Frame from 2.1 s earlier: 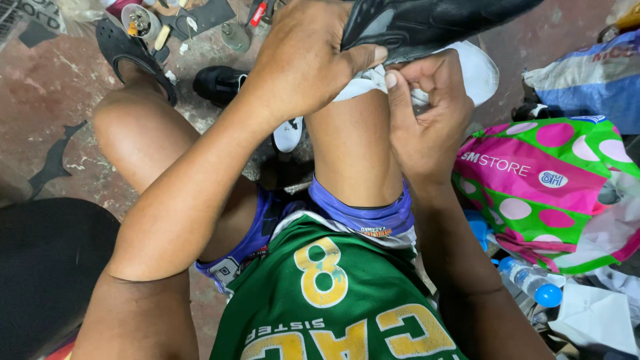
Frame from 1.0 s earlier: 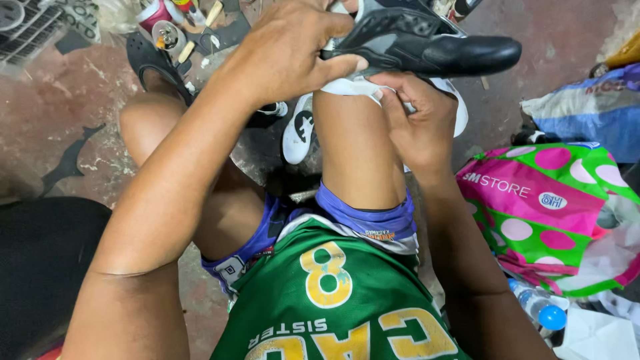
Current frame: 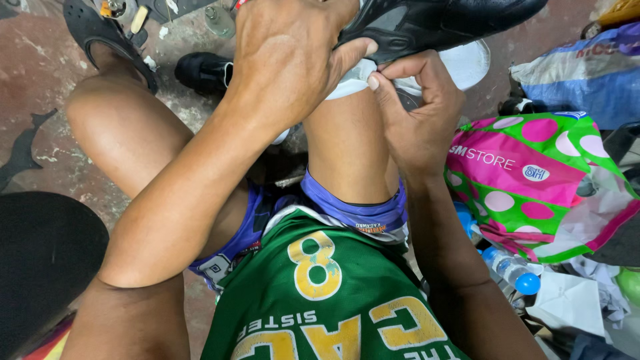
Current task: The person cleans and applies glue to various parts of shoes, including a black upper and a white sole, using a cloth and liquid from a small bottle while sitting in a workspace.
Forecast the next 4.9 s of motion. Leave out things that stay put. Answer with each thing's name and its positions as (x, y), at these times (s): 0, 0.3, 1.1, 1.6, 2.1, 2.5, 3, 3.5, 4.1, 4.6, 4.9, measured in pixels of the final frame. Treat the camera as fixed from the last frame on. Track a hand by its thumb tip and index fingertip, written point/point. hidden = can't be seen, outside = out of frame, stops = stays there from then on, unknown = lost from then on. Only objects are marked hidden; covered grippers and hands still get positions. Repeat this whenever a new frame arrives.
black sneaker with loose white sole: (430, 30) (424, 32) (406, 26) (417, 23) (419, 39) (399, 42) (385, 46) (361, 43) (384, 43) (375, 40) (370, 43)
small white cloth: (372, 72) (387, 82) (357, 87) (364, 72) (353, 94) (335, 127) (373, 87) (392, 64) (390, 75) (380, 80) (376, 83)
left hand: (365, 52)/(342, 22) (356, 66)/(334, 17) (345, 42)/(329, 13) (347, 70)/(328, 32) (348, 86)/(327, 62) (349, 78)/(325, 52) (336, 63)/(320, 43) (319, 56)/(314, 42) (313, 100)/(302, 66) (317, 89)/(298, 63) (319, 81)/(300, 57)
right hand: (375, 75)/(387, 76) (370, 86)/(381, 73) (368, 80)/(360, 66) (368, 86)/(373, 78) (363, 99)/(366, 96) (349, 125)/(349, 121) (384, 78)/(387, 77) (386, 58)/(399, 57) (376, 70)/(386, 65) (364, 93)/(354, 71) (356, 96)/(345, 74)

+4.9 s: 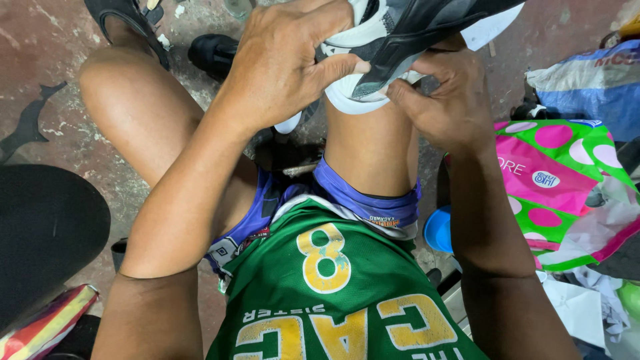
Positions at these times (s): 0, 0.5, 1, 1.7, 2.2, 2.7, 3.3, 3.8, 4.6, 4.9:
black sneaker with loose white sole: (410, 35) (423, 29) (410, 24) (351, 23) (296, 48) (294, 93) (288, 85) stops
small white cloth: (410, 77) (403, 81) (382, 71) (383, 47) (356, 26) (364, 34) (354, 38) (356, 11) (337, 17) (339, 6)
left hand: (355, 69)/(339, 43) (348, 69)/(335, 26) (348, 69)/outside (305, 51)/outside (282, 70)/(261, 33) (282, 113)/(262, 97) (337, 18)/(347, 8) (334, 17)/(337, 7) (342, 23)/outside (339, 12)/outside
right hand: (388, 89)/(380, 65) (382, 88)/(379, 68) (372, 85)/(372, 71) (374, 51)/(381, 41) (358, 16)/(372, 16) (367, 25)/(371, 21) (346, 32)/(350, 18) (352, 13)/outside (342, 15)/(337, 5) outside

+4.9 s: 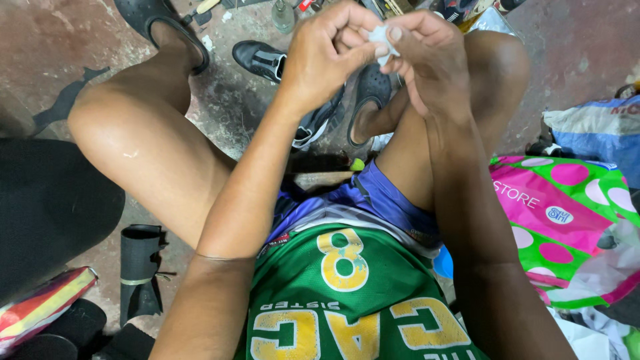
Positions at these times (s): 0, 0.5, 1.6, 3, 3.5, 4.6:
black sneaker with loose white sole: (317, 122) (317, 122) (317, 122) (317, 122) (317, 122) (352, 49)
small white cloth: (382, 42) hidden outside outside outside hidden
small clear bottle: (283, 15) (283, 15) outside (331, 23) (287, 11) (276, 6)
left hand: (382, 48)/(376, 29) outside outside (342, 16)/(332, 4) (297, 14)/outside (316, 123)/(306, 123)
right hand: (394, 30)/(388, 26) outside outside outside outside (470, 102)/(466, 101)

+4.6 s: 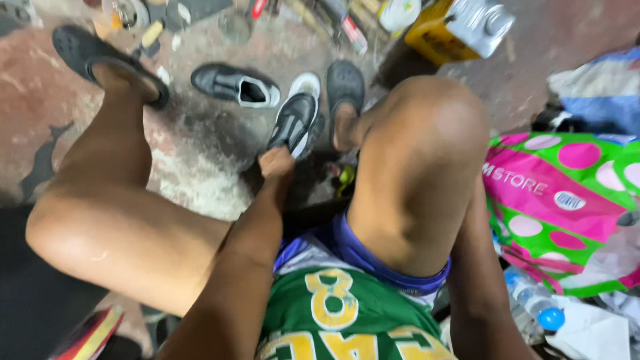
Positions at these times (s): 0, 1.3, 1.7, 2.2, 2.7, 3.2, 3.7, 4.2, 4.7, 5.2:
black sneaker with loose white sole: (296, 118) (404, 278) (368, 252) (392, 257) (394, 255) (402, 248) (402, 257) (402, 247) (408, 225) (482, 269)
small white cloth: hidden (409, 227) (382, 235) (378, 243) (374, 237) (403, 232) (399, 232) (400, 222) (405, 201) (427, 203)
left hand: (295, 158)/(286, 159) (377, 251)/(369, 229) (336, 228)/(339, 210) (368, 262)/(360, 231) (377, 245)/(356, 218) (368, 261)/(347, 217) (377, 235)/(364, 213) (376, 225)/(376, 195) (382, 202)/(383, 165) (368, 218)/(361, 162)
right hand: (444, 126)/(440, 123) (412, 226)/(419, 221) (386, 255)/(382, 251) (387, 250)/(393, 247) (377, 244)/(386, 243) (384, 233)/(391, 227) (381, 238)/(386, 234) (387, 221)/(398, 217) (385, 202)/(398, 198) (432, 208)/(451, 213)

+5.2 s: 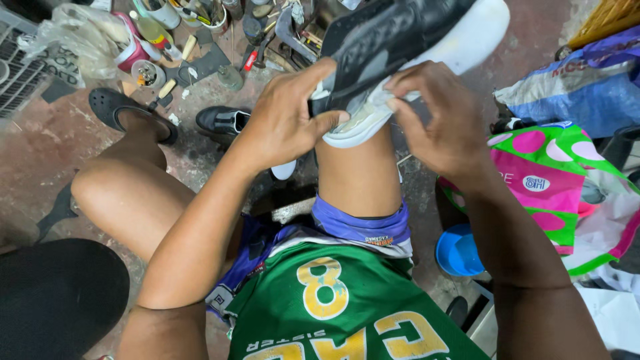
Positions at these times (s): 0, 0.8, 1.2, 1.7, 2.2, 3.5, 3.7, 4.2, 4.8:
black sneaker with loose white sole: (400, 55) (370, 138) (358, 147) (355, 155) (362, 159) (372, 167) (369, 160) (368, 168) (369, 166)
small white cloth: (386, 97) (413, 158) (415, 164) (383, 142) (397, 151) (404, 109) (403, 141) (388, 137) (389, 124)
left hand: (347, 116)/(336, 59) (328, 158)/(339, 139) (367, 120)/(299, 78) (359, 126)/(340, 44) (367, 128)/(375, 57) (367, 136)/(370, 78) (371, 133)/(377, 65) (368, 136)/(386, 77) (375, 130)/(371, 69)
right hand: (391, 104)/(402, 98) (425, 152)/(426, 151) (426, 156)/(427, 156) (389, 138)/(397, 133) (395, 155)/(385, 132) (407, 111)/(409, 109) (417, 136)/(422, 127) (382, 136)/(393, 130) (384, 133)/(392, 114)

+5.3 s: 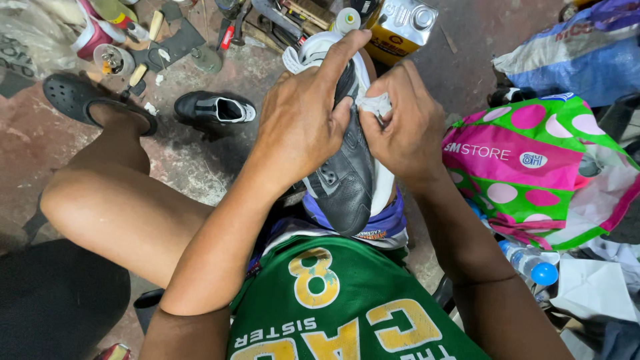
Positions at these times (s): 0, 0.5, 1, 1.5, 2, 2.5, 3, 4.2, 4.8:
black sneaker with loose white sole: (347, 145) (338, 143) (343, 143) (342, 139) (342, 137) (339, 139) (341, 139) (337, 144) (332, 146)
small white cloth: (374, 104) (366, 99) (369, 113) (369, 92) (373, 91) (372, 83) (369, 91) (362, 105) (366, 114)
left hand: (344, 103)/(360, 23) (338, 109)/(353, 36) (351, 107)/(346, 21) (348, 110)/(357, 32) (346, 105)/(348, 23) (342, 107)/(357, 41) (358, 107)/(345, 11) (344, 116)/(355, 42) (328, 123)/(352, 47)
right hand: (363, 102)/(375, 91) (356, 93)/(374, 82) (363, 111)/(366, 101) (361, 90)/(377, 71) (362, 91)/(376, 55) (359, 85)/(365, 61) (358, 98)/(369, 67) (355, 94)/(366, 52) (357, 107)/(366, 62)

